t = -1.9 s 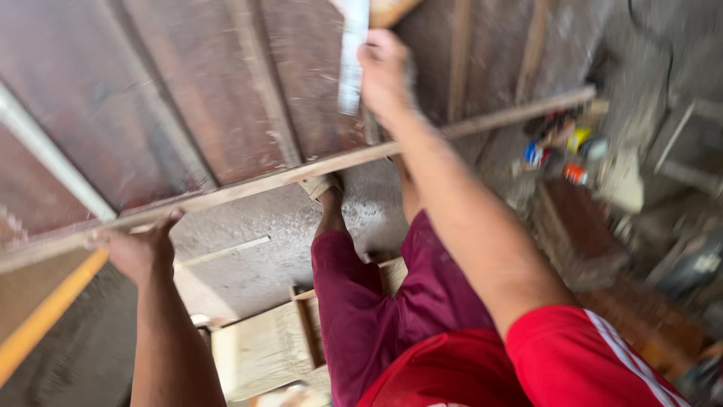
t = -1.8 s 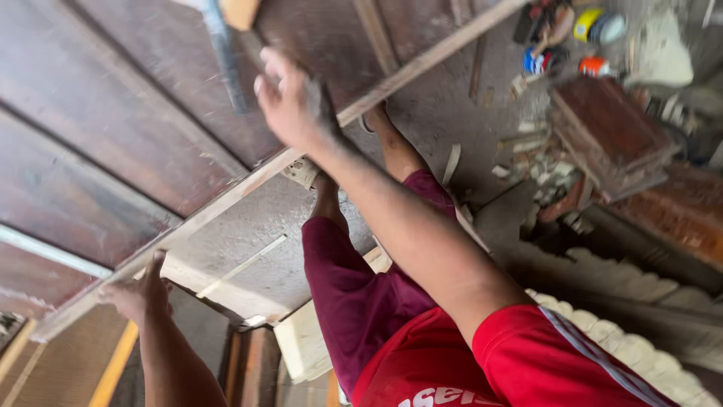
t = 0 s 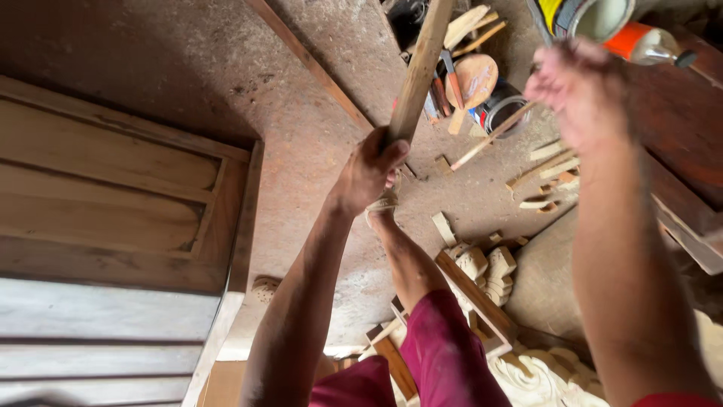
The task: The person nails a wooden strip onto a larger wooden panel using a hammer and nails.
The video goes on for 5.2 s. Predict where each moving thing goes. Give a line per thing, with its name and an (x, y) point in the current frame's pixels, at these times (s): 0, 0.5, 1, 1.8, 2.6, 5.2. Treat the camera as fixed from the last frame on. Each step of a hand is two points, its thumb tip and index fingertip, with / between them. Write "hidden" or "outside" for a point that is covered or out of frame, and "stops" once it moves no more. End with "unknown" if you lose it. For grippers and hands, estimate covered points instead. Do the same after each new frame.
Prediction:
claw hammer with wooden handle: (423, 62) (424, 314) outside outside outside outside
dark metal nail punch: hidden (430, 311) outside outside hidden hidden
left hand: (403, 142)/(400, 152) (402, 398)/(409, 352) outside outside (199, 368)/(192, 373) unknown
right hand: (546, 54)/(542, 62) (417, 354)/(406, 338) outside outside outside outside

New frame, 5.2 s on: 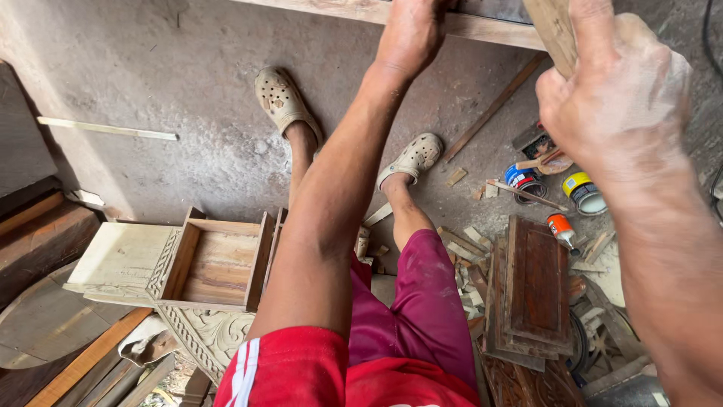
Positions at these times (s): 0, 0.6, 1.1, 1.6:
claw hammer with wooden handle: (554, 28) (488, 126) (306, 6) outside
right hand: (575, 65)/outside (486, 170)/(516, 105) (323, 75)/outside outside

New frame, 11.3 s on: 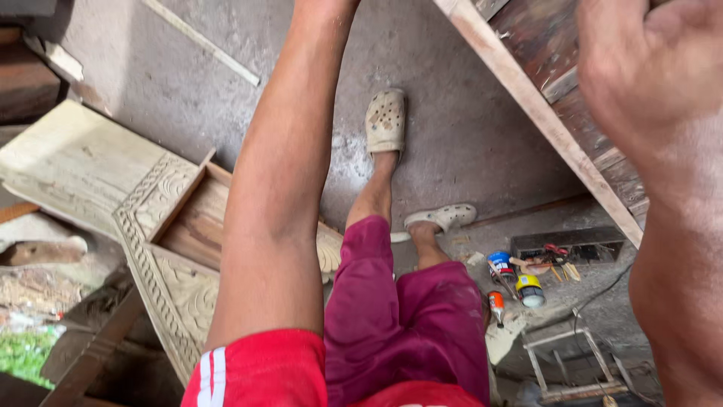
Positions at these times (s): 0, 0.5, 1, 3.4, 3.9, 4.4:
right hand: (576, 61)/(601, 72) (570, 35)/outside (520, 5)/outside unknown

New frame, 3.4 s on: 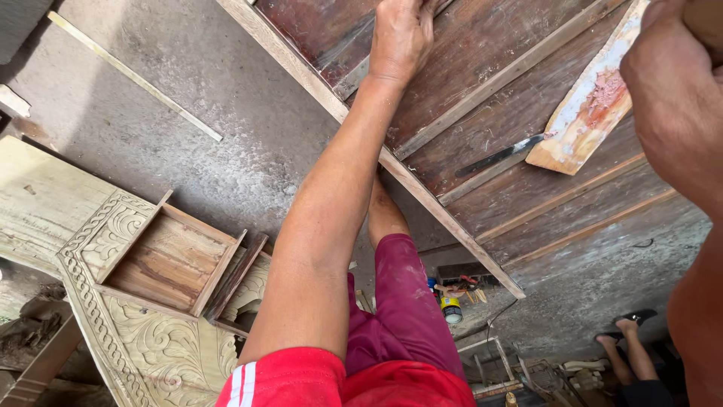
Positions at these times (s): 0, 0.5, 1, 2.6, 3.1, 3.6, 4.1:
claw hammer with wooden handle: (705, 20) (664, 32) (630, 35) (436, 92) outside outside (473, 140)
right hand: (608, 85)/(611, 42) (599, 69)/(609, 10) (595, 76)/outside (445, 146)/(463, 71) outside outside (458, 184)/(498, 127)

